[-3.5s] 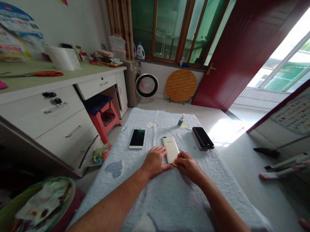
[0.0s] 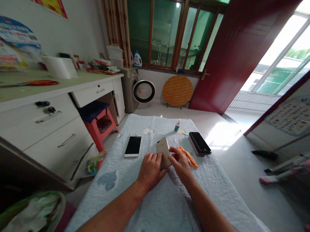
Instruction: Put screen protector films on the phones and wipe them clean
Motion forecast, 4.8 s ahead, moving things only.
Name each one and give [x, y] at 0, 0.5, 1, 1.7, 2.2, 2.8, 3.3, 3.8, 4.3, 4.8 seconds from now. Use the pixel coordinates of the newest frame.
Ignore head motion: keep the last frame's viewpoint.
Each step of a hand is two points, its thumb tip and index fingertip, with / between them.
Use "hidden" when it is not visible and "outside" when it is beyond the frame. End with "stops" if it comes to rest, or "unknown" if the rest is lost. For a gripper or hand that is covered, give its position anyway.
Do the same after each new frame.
gold-backed smartphone: [164, 152] [164, 152] [167, 148] [172, 144] [202, 135] [200, 139] [199, 139] [202, 140] stops
white smartphone with black screen: [133, 146] [133, 146] [133, 146] [133, 146] [133, 146] [133, 146] [133, 146] [135, 145] [135, 146] [157, 155]
orange cleaning cloth: [188, 157] [188, 157] [188, 157] [188, 157] [188, 157] [188, 157] [188, 157] [183, 151] [180, 150] [178, 151]
left hand: [167, 168]/[163, 155] [165, 165]/[165, 155] [169, 166]/[168, 151] [173, 170]/[173, 152] [162, 159]/[162, 147] [158, 156]/[160, 146] [156, 154]/[157, 145] [139, 149]/[132, 140] [138, 150]/[132, 140] [157, 161]/[156, 148]
right hand: [170, 156]/[169, 149] [167, 154]/[164, 151] [169, 159]/[169, 149] [176, 159]/[172, 142] [200, 143]/[204, 131] [199, 146]/[201, 134] [199, 146]/[202, 135] [183, 155]/[180, 150] [180, 151]/[179, 154] [181, 153]/[177, 150]

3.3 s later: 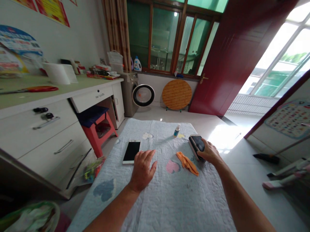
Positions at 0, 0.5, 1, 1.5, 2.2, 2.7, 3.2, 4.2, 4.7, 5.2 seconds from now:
white smartphone with black screen: [132, 151] [134, 151] [134, 152] [157, 161] [161, 166] [163, 167] stops
orange cleaning cloth: [187, 163] [183, 157] [180, 156] [178, 157] [179, 157] [177, 160] [171, 167] [164, 175] [166, 160] [156, 154]
left hand: [155, 161]/[156, 151] [138, 155]/[131, 145] [137, 156]/[131, 146] [156, 168]/[155, 154] [164, 184]/[160, 159] [165, 173]/[165, 159] [167, 170]/[170, 165] [168, 184]/[161, 163] [167, 185]/[162, 162] [168, 184]/[164, 161]
right hand: [199, 151]/[202, 139] [183, 161]/[180, 156] [180, 157]/[179, 160] [181, 159]/[177, 156] [179, 163]/[176, 158] [176, 159]/[176, 157] [166, 169]/[167, 169] [168, 178]/[164, 185] [169, 161]/[165, 165] [158, 154]/[156, 159]

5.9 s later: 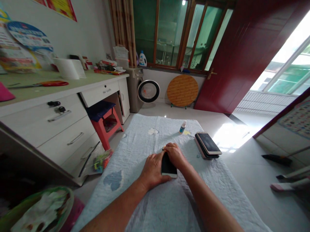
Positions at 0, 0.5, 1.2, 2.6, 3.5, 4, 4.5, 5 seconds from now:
orange cleaning cloth: [165, 150] [164, 168] [163, 148] [171, 147] [167, 149] [173, 149] [171, 167] [167, 155]
left hand: [172, 180]/[168, 153] [169, 178]/[159, 144] [170, 178]/[160, 144] [172, 177]/[168, 157] [172, 176]/[167, 152] [171, 177]/[166, 155] stops
right hand: [166, 150]/[163, 153] [168, 171]/[164, 176] [166, 149]/[162, 152] [172, 148]/[168, 150] [170, 151]/[166, 154] [176, 150]/[171, 152] [175, 169]/[171, 174] [172, 157]/[167, 160]

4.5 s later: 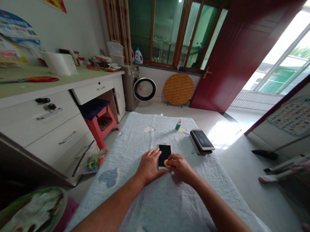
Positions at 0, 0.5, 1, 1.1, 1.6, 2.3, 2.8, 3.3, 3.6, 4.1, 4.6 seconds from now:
orange cleaning cloth: [167, 163] [163, 152] [161, 168] [165, 168] [170, 153] [171, 153] [172, 164] [169, 143] [163, 142] [165, 142] [172, 153]
right hand: [170, 165]/[166, 170] [167, 153]/[163, 157] [163, 169]/[161, 175] [168, 168]/[165, 174] [172, 155]/[169, 159] [172, 154]/[168, 157] [173, 166]/[170, 168] [171, 144]/[168, 144] [165, 142]/[162, 142] [168, 143]/[164, 143] [173, 154]/[170, 155]

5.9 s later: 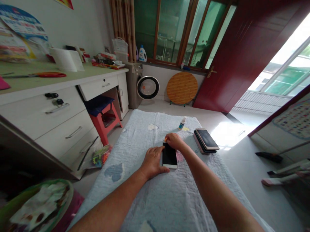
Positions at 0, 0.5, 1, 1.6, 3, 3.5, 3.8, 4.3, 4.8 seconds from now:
orange cleaning cloth: [166, 140] hidden hidden hidden [168, 164] [174, 164] [175, 158] [174, 160] [172, 142]
left hand: [170, 172]/[166, 148] [169, 170]/[161, 141] [168, 168]/[158, 139] [169, 170]/[159, 139] [167, 168]/[167, 151] stops
right hand: [168, 140]/[165, 141] [163, 142]/[161, 145] [161, 159]/[161, 161] [164, 140]/[162, 143] [169, 167]/[167, 169] [177, 166]/[176, 170] [180, 162]/[173, 162] [175, 160]/[174, 165] [174, 142]/[172, 143]

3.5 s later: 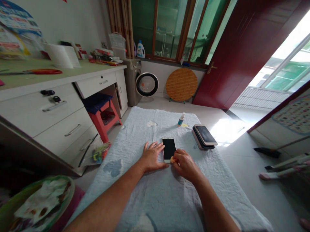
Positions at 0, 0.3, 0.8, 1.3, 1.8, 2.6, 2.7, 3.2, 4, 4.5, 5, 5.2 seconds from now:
orange cleaning cloth: [172, 160] [173, 154] [173, 156] [171, 138] [165, 136] [177, 155] [177, 159] [176, 163] [166, 162] [179, 156] [173, 144] [172, 137]
left hand: [168, 166]/[166, 147] [171, 165]/[167, 147] [170, 165]/[167, 147] [170, 165]/[167, 146] [170, 165]/[168, 147] [170, 164]/[167, 147] [171, 164]/[167, 147] [165, 155]/[167, 147] [164, 155]/[167, 147] [164, 155]/[167, 146] [170, 163]/[168, 150] [170, 163]/[168, 150]
right hand: [175, 161]/[174, 166] [178, 157]/[172, 157] [174, 155]/[173, 160] [173, 138]/[171, 140] [166, 136]/[163, 137] [178, 154]/[175, 155] [179, 158]/[176, 160] [178, 163]/[176, 167] [168, 163]/[166, 164] [180, 157]/[178, 160] [174, 143]/[172, 146] [172, 137]/[171, 140]

